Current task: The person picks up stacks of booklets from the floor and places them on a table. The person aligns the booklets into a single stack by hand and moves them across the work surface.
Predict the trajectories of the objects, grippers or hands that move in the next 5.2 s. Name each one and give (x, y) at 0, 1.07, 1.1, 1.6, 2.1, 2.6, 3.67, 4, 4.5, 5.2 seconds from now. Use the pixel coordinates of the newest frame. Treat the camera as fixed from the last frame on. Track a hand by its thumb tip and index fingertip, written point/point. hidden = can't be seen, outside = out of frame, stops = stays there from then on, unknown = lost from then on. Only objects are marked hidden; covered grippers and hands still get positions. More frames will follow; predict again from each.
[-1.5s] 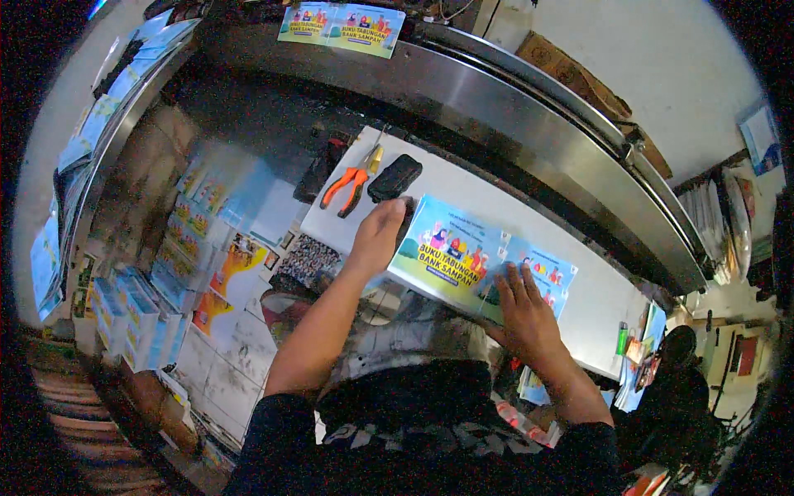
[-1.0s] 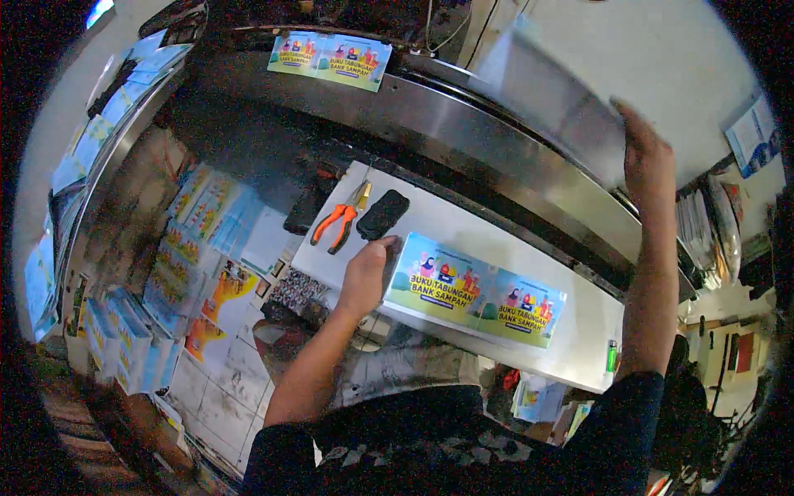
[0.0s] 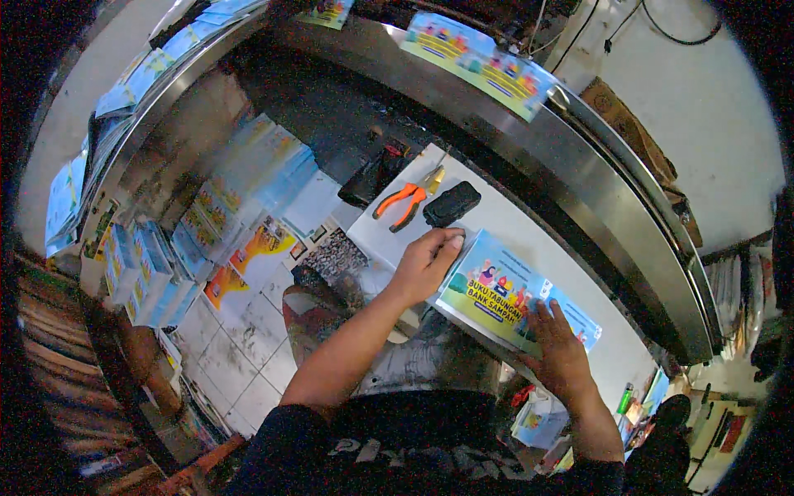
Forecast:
blue and yellow booklet: (521, 308) (399, 34) (399, 34) (399, 34) (399, 34) (399, 34) (399, 34) (399, 34) (399, 34) hidden
blue and yellow booklet: hidden (519, 302) (520, 305) (606, 206) (591, 152) stops
blue and yellow booklet: hidden hidden hidden (523, 306) (523, 306) (510, 294) (509, 287) (514, 280) (514, 280) (654, 117)
left hand: (456, 241)/(459, 237) (482, 264)/(486, 225) (484, 262)/(489, 223) (487, 259)/(489, 225) (487, 260)/(488, 224) (491, 252)/(494, 227) (474, 248)/(482, 233) (473, 248)/(484, 231) (469, 241)/(479, 231) (475, 261)/(482, 229)
right hand: (522, 356)/(533, 311) (522, 354)/(533, 304) (520, 354)/(532, 305) (677, 212)/(673, 185) (599, 226)/(597, 202) (533, 350)/(538, 300) (529, 353)/(526, 305) (532, 346)/(531, 302) (554, 340)/(546, 299) (693, 172)/(693, 142)

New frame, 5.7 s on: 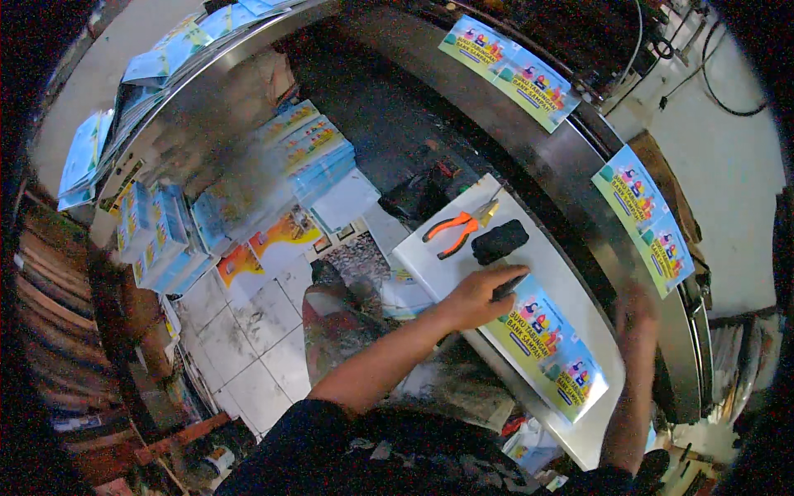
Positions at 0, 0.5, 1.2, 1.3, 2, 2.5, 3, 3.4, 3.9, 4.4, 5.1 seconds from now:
blue and yellow booklet: (551, 347) (548, 334) (648, 208) (516, 73) (516, 73) (516, 73) (516, 73) (516, 73) (516, 73) hidden hidden
blue and yellow booklet: hidden hidden (548, 366) (548, 366) (549, 353) (595, 312) (645, 175) (640, 213) stops
blue and yellow booklet: hidden hidden hidden hidden hidden (569, 351) (569, 351) (569, 351) (570, 337) (679, 144) (514, 67)
left hand: (509, 301)/(524, 269) (513, 291)/(521, 269) (509, 302)/(529, 274) (503, 298)/(525, 272) (514, 295)/(527, 276) (520, 318)/(527, 272) (510, 315)/(527, 271) (506, 308)/(525, 268) (512, 296)/(522, 266) (512, 309)/(527, 266) (513, 302)/(525, 266)
right hand: (616, 312)/(623, 287) (563, 383)/(567, 359) (640, 249)/(645, 221) (604, 304)/(617, 268) (534, 398)/(560, 355) (657, 312)/(653, 298) (658, 220)/(651, 189) (576, 345)/(592, 309) (571, 379)/(577, 352) (691, 219)/(692, 194) (547, 388)/(565, 353)

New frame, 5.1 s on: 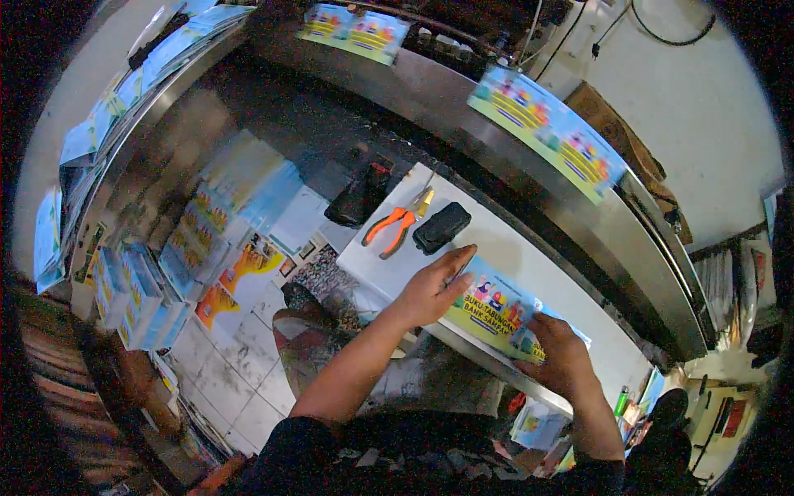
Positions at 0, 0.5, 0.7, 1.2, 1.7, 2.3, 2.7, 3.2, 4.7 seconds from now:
blue and yellow booklet: (516, 322) (637, 128) (590, 111) (401, 61) (401, 61) (401, 61) (401, 61) hidden hidden
blue and yellow booklet: hidden (519, 325) (519, 325) (507, 321) (557, 259) (513, 146) (513, 146) (513, 146) hidden
blue and yellow booklet: hidden hidden hidden hidden (514, 327) (514, 327) (508, 321) (647, 137) (410, 60)
blue and yellow booklet: hidden hidden hidden hidden hidden hidden hidden (518, 325) (492, 328)
left hand: (466, 286)/(471, 247) (468, 296)/(469, 248) (473, 295)/(475, 247) (478, 295)/(477, 247) (479, 288)/(472, 248) (473, 293)/(476, 248) (475, 287)/(478, 249) (480, 297)/(477, 248) (468, 276)/(472, 249)
right hand: (525, 363)/(535, 324) (676, 167)/(672, 140) (623, 164)/(615, 139) (522, 366)/(535, 318) (645, 252)/(639, 235) (573, 253)/(577, 223) (524, 369)/(532, 324) (684, 173)/(682, 150) (509, 371)/(524, 334)

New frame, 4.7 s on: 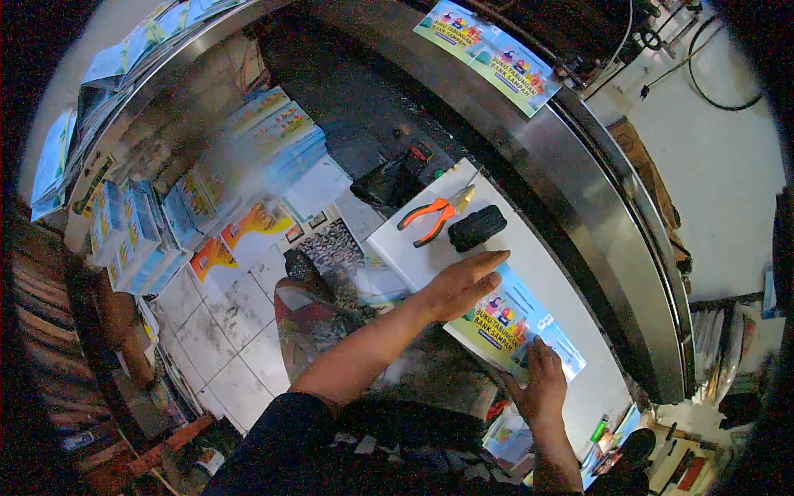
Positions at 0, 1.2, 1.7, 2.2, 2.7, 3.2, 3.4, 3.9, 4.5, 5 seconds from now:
blue and yellow booklet: (515, 335) (493, 56) (493, 56) (493, 56) (493, 56) (493, 56) (493, 56) hidden hidden hidden
blue and yellow booklet: hidden (530, 333) (531, 331) (709, 169) (634, 211) stops
blue and yellow booklet: hidden hidden hidden (530, 335) (529, 330) (532, 330) (531, 329) (655, 168) (494, 54) (494, 54)
left hand: (498, 279)/(503, 254) (502, 292)/(501, 254) (496, 277)/(500, 251) (497, 298)/(498, 251) (491, 290)/(499, 252) (494, 278)/(500, 252) (495, 276)/(501, 251) (496, 295)/(506, 253) (494, 292)/(503, 251) (496, 277)/(500, 252)
right hand: (510, 380)/(533, 346) (516, 369)/(536, 328) (522, 366)/(527, 340) (708, 232)/(715, 207) (541, 349)/(555, 314) (529, 369)/(539, 333) (558, 362)/(556, 340) (667, 231)/(670, 204) (518, 374)/(535, 332) (508, 379)/(524, 343)

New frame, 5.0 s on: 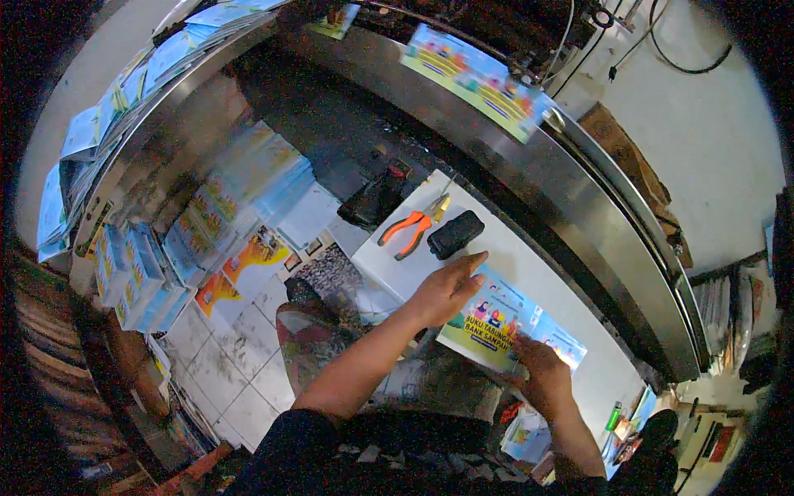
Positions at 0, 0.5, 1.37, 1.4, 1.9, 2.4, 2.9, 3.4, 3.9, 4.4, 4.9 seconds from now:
blue and yellow booklet: (509, 337) (512, 340) (661, 123) (647, 122) (445, 67) (445, 67) (445, 67) (445, 67) (445, 67) hidden hidden
blue and yellow booklet: hidden hidden (514, 337) (514, 337) (512, 338) (512, 343) (670, 132) (445, 64) stops
blue and yellow booklet: hidden hidden hidden hidden hidden hidden (513, 343) (511, 341) (507, 349) (667, 133) (453, 65)
right hand: (508, 378)/(519, 341) (509, 377)/(521, 336) (673, 197)/(674, 179) (665, 193)/(665, 175) (519, 370)/(529, 332) (506, 382)/(521, 351) (678, 207)/(679, 180) (535, 337)/(546, 301) (505, 387)/(520, 344) (674, 200)/(672, 175) (510, 376)/(523, 335)

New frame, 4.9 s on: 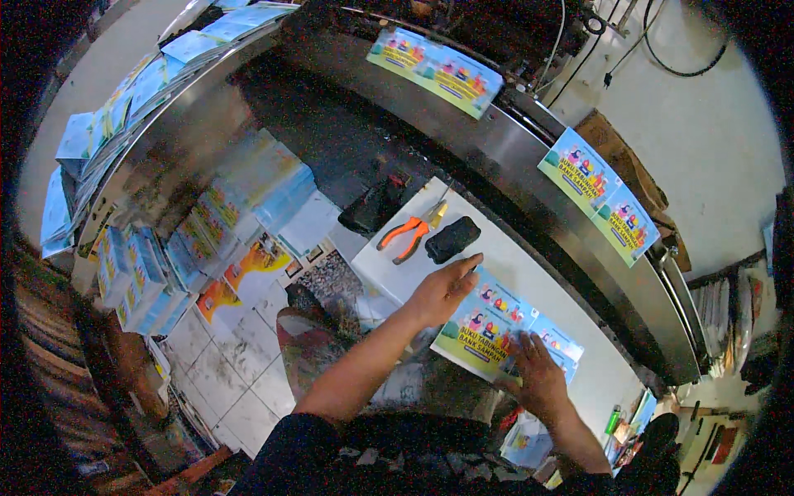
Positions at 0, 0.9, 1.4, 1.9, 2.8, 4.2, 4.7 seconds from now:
blue and yellow booklet: (504, 347) (512, 347) (615, 195) (454, 78) (454, 78) hidden hidden
blue and yellow booklet: hidden hidden (522, 334) (509, 333) (438, 69) stops
blue and yellow booklet: hidden hidden hidden hidden (518, 333) (626, 188) (504, 346)
left hand: (474, 280)/(477, 258) (476, 280)/(479, 258) (473, 274)/(479, 256) (471, 277)/(474, 257) (470, 271)/(477, 258) (466, 264)/(471, 252) (455, 249)/(463, 239)
right hand: (506, 378)/(518, 338) (541, 367)/(541, 344) (604, 229)/(604, 207) (510, 382)/(521, 342) (602, 225)/(600, 206) (689, 224)/(690, 201) (504, 382)/(512, 355)

